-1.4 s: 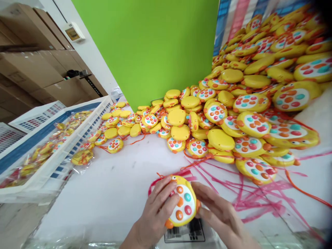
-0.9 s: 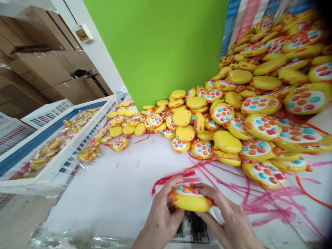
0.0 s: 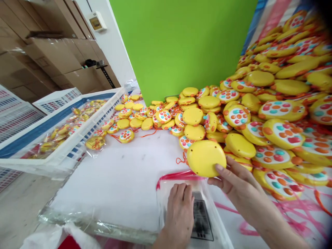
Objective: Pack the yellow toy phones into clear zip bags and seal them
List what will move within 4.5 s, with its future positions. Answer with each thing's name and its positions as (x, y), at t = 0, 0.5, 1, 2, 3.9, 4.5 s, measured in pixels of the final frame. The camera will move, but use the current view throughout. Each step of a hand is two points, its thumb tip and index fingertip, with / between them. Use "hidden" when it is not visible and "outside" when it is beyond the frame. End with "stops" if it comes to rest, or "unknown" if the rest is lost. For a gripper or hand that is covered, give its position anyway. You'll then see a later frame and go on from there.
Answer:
yellow toy phone with orange cord: (206, 158) (214, 202) (194, 180) (191, 205) (187, 204) (188, 202)
clear zip bag with black print: (193, 213) (184, 216) (186, 212) (189, 210) (203, 205) (206, 203)
left hand: (189, 197)/(193, 190) (184, 195)/(189, 184) (187, 194)/(192, 200) (173, 172)/(175, 176) (177, 179)/(171, 179) (179, 179)/(172, 176)
right hand: (214, 165)/(210, 156) (226, 201)/(221, 188) (201, 186)/(197, 169) (195, 195)/(189, 186) outside outside

